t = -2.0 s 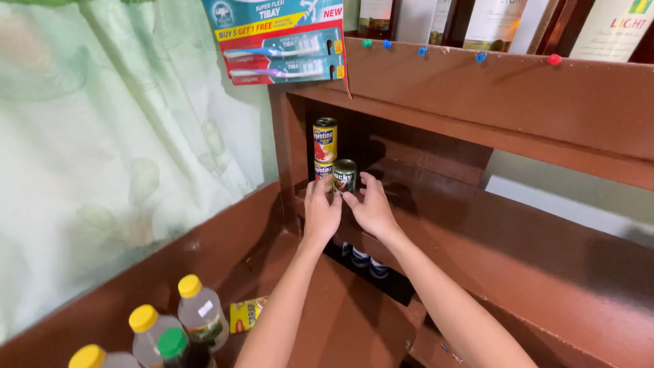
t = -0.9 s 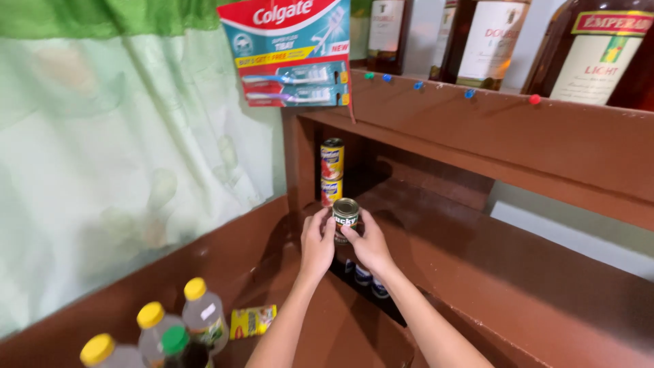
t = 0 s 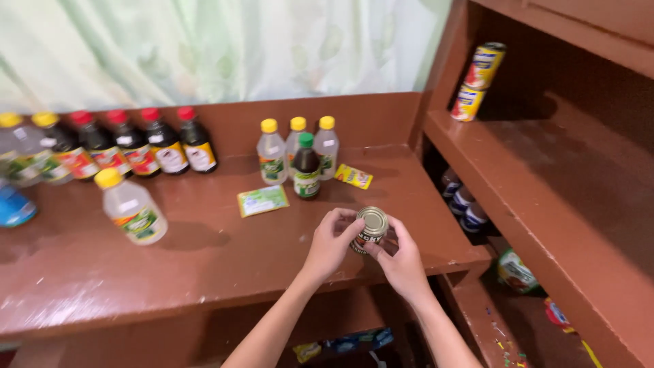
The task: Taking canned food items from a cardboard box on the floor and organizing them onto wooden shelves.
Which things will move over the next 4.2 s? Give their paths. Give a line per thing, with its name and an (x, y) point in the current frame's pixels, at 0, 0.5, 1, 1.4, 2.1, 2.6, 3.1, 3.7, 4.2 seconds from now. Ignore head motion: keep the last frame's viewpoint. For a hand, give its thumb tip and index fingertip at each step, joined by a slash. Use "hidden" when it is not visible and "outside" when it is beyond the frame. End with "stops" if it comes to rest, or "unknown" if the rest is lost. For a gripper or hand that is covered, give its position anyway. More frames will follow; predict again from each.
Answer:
dark Lucky 7 can: (371, 228) (290, 272) (165, 340) outside outside outside outside outside outside
left hand: (361, 222)/(358, 218) (277, 271)/(276, 262) (146, 345)/(153, 331) outside outside outside outside outside outside
right hand: (366, 244)/(377, 216) (289, 293)/(296, 258) outside/(170, 322) outside outside outside outside outside outside

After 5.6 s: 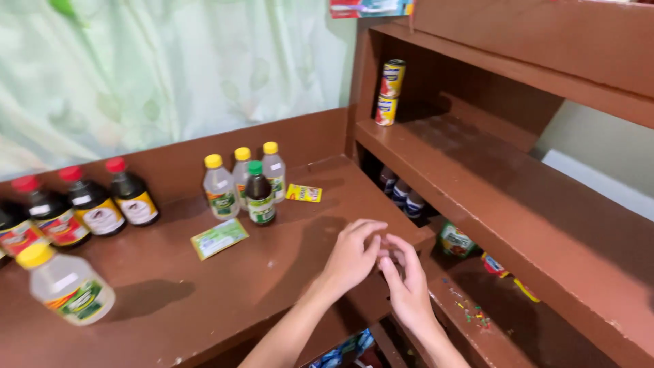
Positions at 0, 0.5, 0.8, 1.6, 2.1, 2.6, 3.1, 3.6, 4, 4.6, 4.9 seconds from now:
yellow Argentina can: (392, 79) (392, 79) (392, 79) (392, 73) (368, 113) (331, 213) (234, 308) outside outside outside outside
left hand: (376, 236)/(382, 225) (382, 147)/(384, 134) (382, 111)/(385, 98) (385, 107)/(383, 82) (358, 105)/(358, 120) (322, 205)/(308, 210) (222, 303)/(200, 293) outside outside outside outside
right hand: (382, 261)/(386, 238) (388, 146)/(394, 133) (388, 108)/(393, 104) (392, 91)/(409, 81) (371, 133)/(381, 115) (327, 235)/(333, 197) (219, 338)/(229, 280) outside outside outside outside

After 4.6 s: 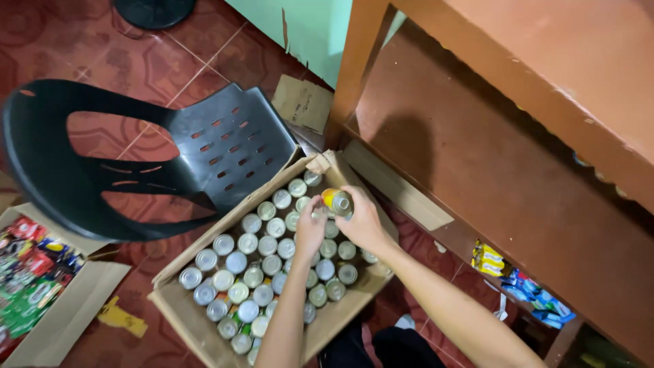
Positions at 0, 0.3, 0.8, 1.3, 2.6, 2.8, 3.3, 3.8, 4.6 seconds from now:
yellow Argentina can: (337, 202) (327, 193) (321, 193) (322, 194) hidden hidden hidden hidden hidden
left hand: (325, 214)/(318, 197) (327, 222)/(317, 194) (324, 220)/(313, 196) (325, 230)/(318, 201) outside outside outside outside outside
right hand: (338, 216)/(343, 187) (328, 210)/(332, 185) (323, 206)/(326, 184) (322, 204)/(330, 186) outside outside outside outside outside

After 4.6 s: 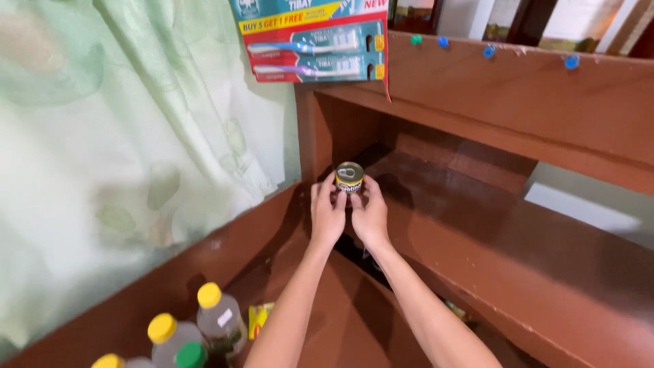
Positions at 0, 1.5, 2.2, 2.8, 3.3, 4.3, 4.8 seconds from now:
yellow Argentina can: (349, 180) hidden hidden hidden hidden outside outside

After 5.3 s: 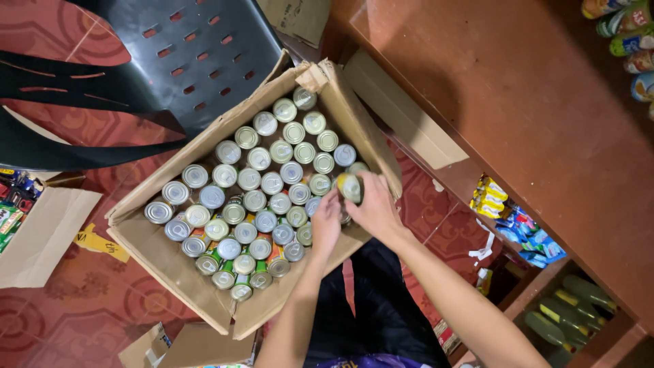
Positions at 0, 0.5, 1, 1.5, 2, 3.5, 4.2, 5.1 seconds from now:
yellow Argentina can: (349, 187) (328, 139) (323, 143) (322, 141) (320, 138) hidden hidden hidden
left hand: (338, 204)/(337, 191) (323, 154)/(319, 137) (322, 163)/(310, 143) (324, 163)/(313, 145) (316, 157)/(308, 128) outside outside outside
right hand: (349, 203)/(357, 176) (332, 152)/(334, 122) (326, 157)/(329, 129) (329, 156)/(335, 132) (328, 152)/(332, 131) outside outside outside

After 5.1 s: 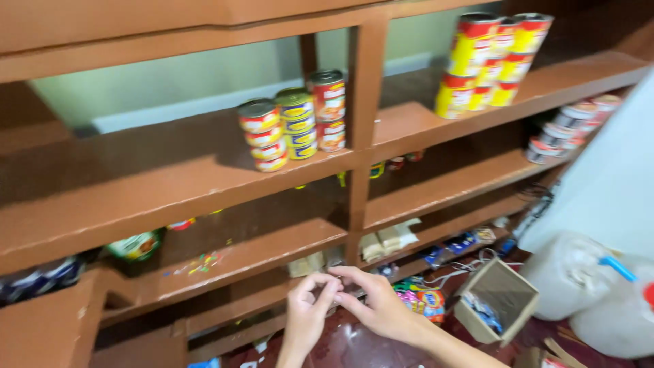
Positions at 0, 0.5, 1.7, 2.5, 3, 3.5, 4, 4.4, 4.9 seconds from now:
large red and yellow Alaska milk can: (471, 45) (471, 45) (482, 39) (410, 165) (382, 361) outside outside outside outside
left hand: (334, 283)/(336, 282) (428, 218)/(429, 219) (481, 61)/(462, 38) (418, 189)/(389, 174) outside outside outside outside outside
right hand: (336, 296)/(332, 269) (445, 221)/(444, 200) (503, 63)/(507, 43) (435, 184)/(430, 144) outside/(366, 346) outside outside unknown

